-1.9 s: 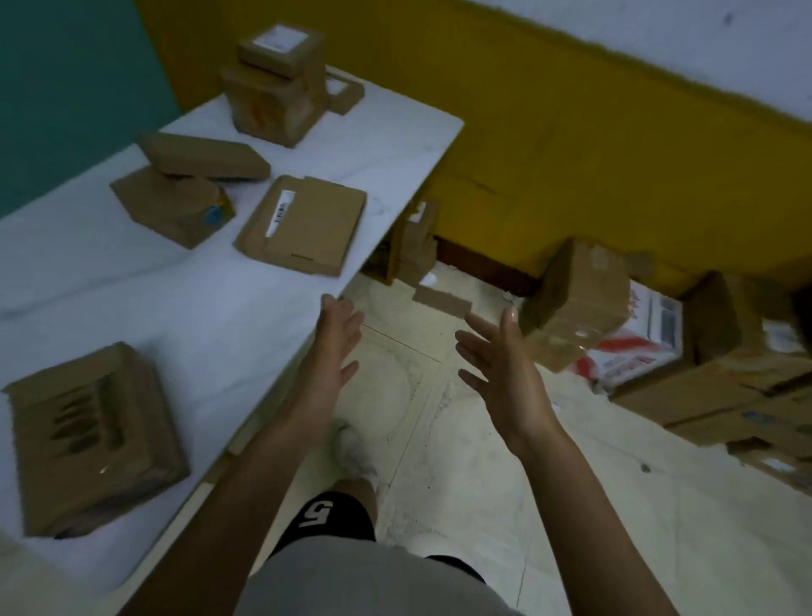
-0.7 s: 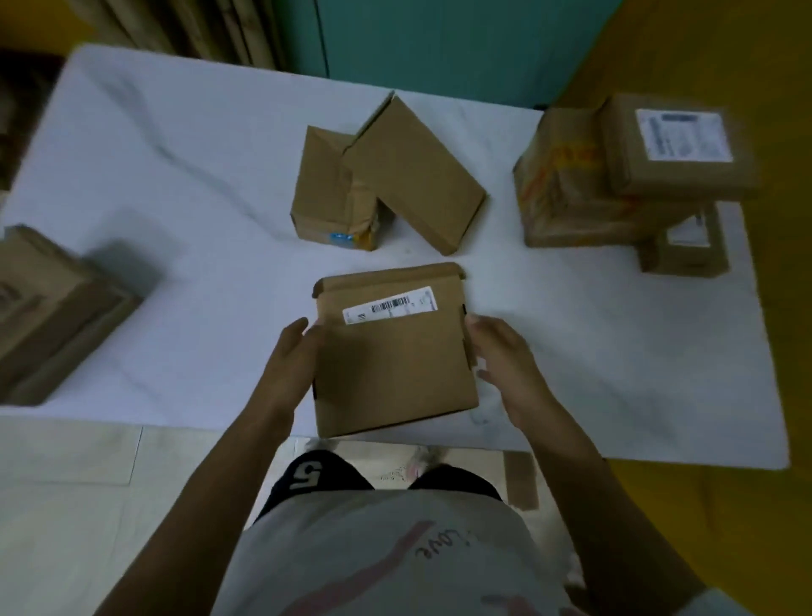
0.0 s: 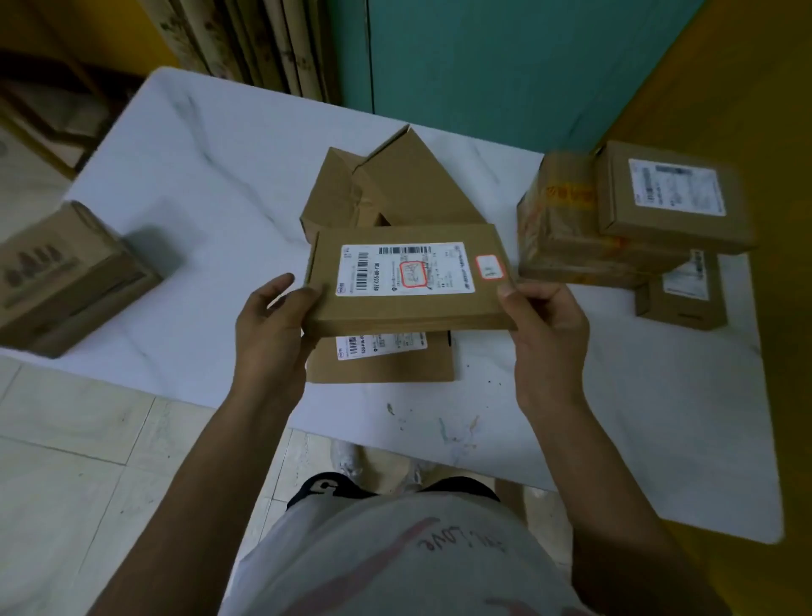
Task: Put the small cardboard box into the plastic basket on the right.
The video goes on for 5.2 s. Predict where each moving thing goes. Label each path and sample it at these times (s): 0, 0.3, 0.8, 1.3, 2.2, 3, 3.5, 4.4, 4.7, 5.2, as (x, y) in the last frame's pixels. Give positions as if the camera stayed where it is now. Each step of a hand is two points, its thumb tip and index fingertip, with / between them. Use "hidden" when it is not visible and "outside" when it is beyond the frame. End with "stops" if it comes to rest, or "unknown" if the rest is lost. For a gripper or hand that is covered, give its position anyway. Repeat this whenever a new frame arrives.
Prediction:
flat cardboard box with red-outlined stickers: (409, 276) (434, 274) (431, 295) (410, 266) (366, 258) outside outside outside outside outside
left hand: (307, 286)/(296, 277) (348, 308)/(322, 259) (320, 275)/(336, 253) (290, 249)/(300, 234) (335, 361)/(308, 302) outside outside outside outside outside
right hand: (503, 289)/(511, 291) (509, 293)/(535, 261) (491, 311)/(490, 274) (476, 283)/(497, 253) (425, 363)/(440, 277) outside outside outside outside outside

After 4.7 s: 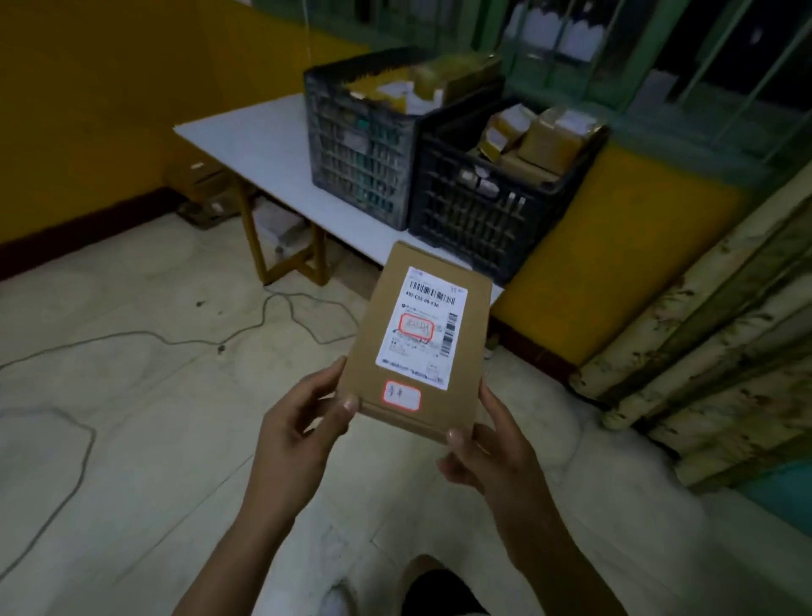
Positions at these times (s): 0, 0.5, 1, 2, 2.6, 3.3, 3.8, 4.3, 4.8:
flat cardboard box with red-outlined stickers: (417, 339) (483, 134) (508, 110) (509, 144) hidden hidden hidden hidden hidden
left hand: (350, 398)/(349, 358) (430, 185)/(435, 177) (480, 114)/(471, 94) (506, 153)/(516, 137) (615, 255)/(649, 253) outside unknown
right hand: (444, 426)/(467, 372) (512, 198)/(518, 188) (565, 124)/(562, 116) (509, 168)/(527, 161) (579, 313)/(586, 309) outside unknown

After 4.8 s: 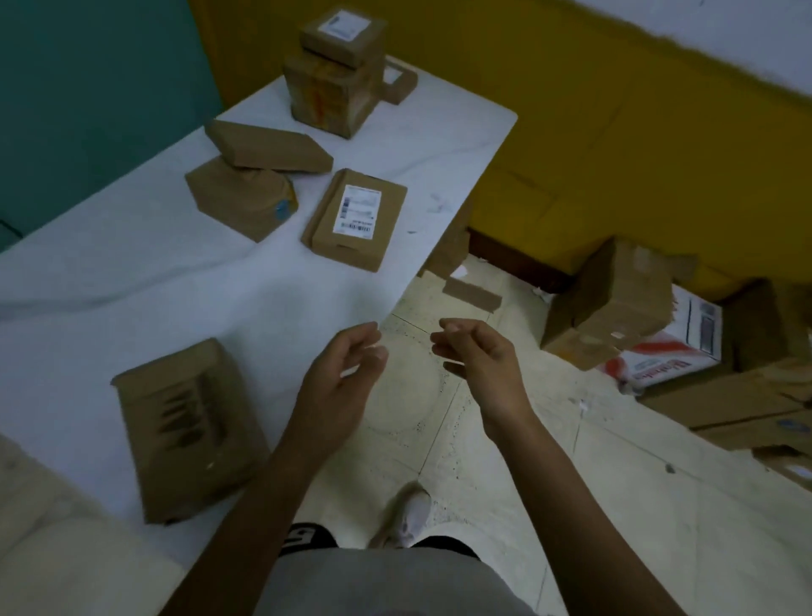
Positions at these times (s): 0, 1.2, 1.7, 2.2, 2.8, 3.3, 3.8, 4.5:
flat cardboard box with loose flap: (357, 218) (353, 217) (369, 170) (374, 186) (388, 154) (328, 156) (333, 132) (354, 134)
left hand: (382, 350)/(381, 325) (344, 232)/(340, 234) (345, 179)/(331, 196) (362, 196)/(336, 199) (358, 162)/(332, 152) (318, 137)/(323, 117) (335, 131)/(332, 144) (372, 133)/(320, 169)
right hand: (450, 327)/(437, 324) (369, 177)/(376, 174) (383, 132)/(375, 124) (390, 147)/(377, 150) (387, 107)/(369, 91) (378, 123)/(361, 154) (389, 171)/(389, 181) (363, 99)/(348, 99)

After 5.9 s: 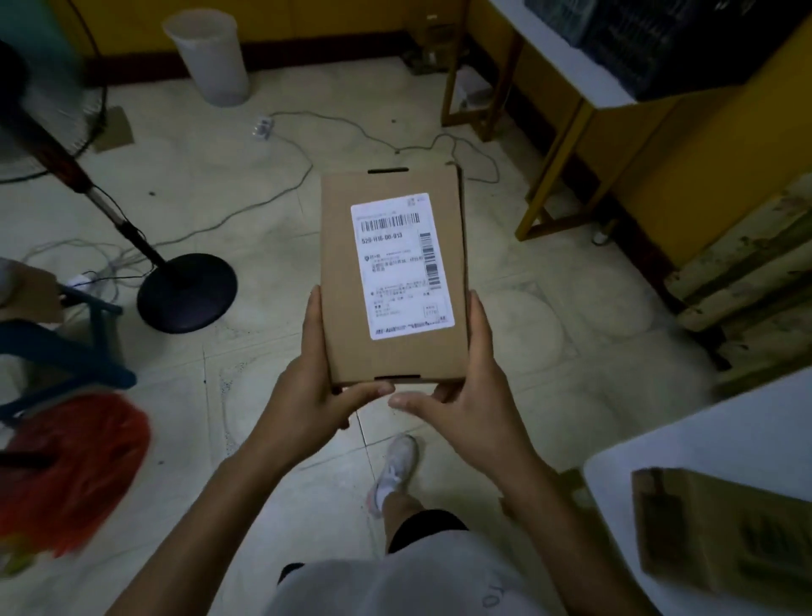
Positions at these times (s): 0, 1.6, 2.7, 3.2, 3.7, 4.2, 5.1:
flat cardboard box with loose flap: (393, 273) outside hidden hidden hidden outside hidden
left hand: (395, 386)/(312, 274) outside unknown
right hand: (382, 403)/(466, 289) outside unknown

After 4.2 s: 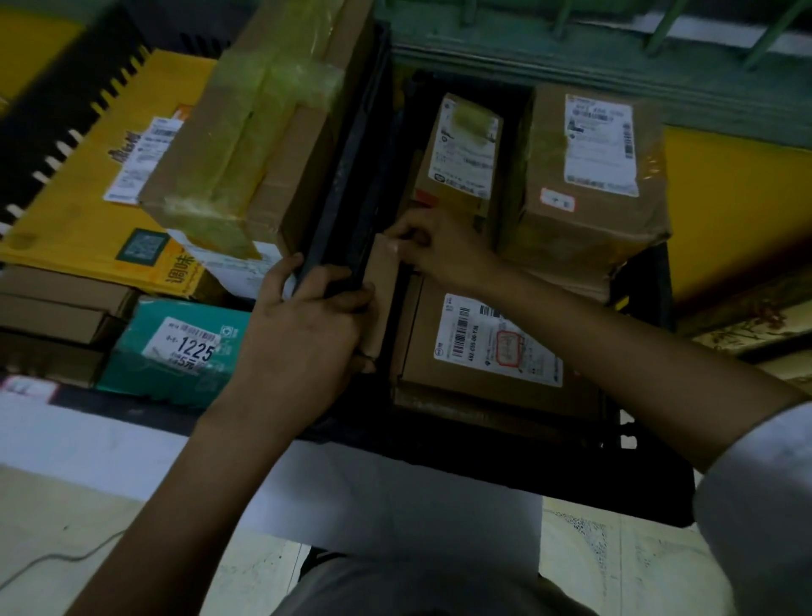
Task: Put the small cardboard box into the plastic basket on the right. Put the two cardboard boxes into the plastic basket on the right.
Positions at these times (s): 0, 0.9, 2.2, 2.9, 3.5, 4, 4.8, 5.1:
left hand: (353, 383)/(356, 320) (492, 358)/(510, 330) unknown
right hand: (389, 242)/(385, 240) (626, 346)/(609, 345) unknown

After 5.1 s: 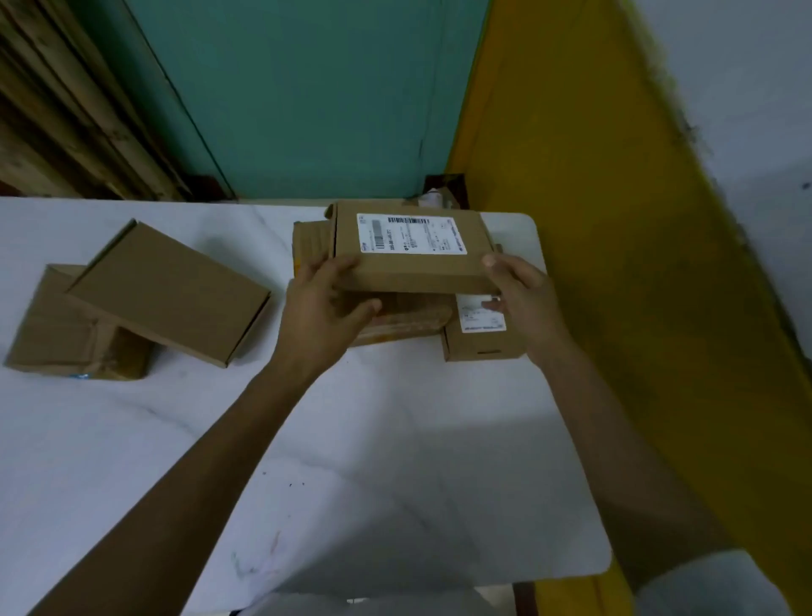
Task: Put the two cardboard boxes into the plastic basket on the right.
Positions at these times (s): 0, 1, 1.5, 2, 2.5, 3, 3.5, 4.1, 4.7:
flat cardboard box with white shipping label: (412, 246) (249, 319) (161, 387) (99, 484) outside hidden hidden hidden outside
left hand: (374, 304)/(359, 257) (19, 442)/(44, 396) outside outside outside unknown
right hand: (477, 260)/(480, 251) (229, 476)/(197, 525) (244, 487)/(199, 504) outside/(177, 483) outside unknown

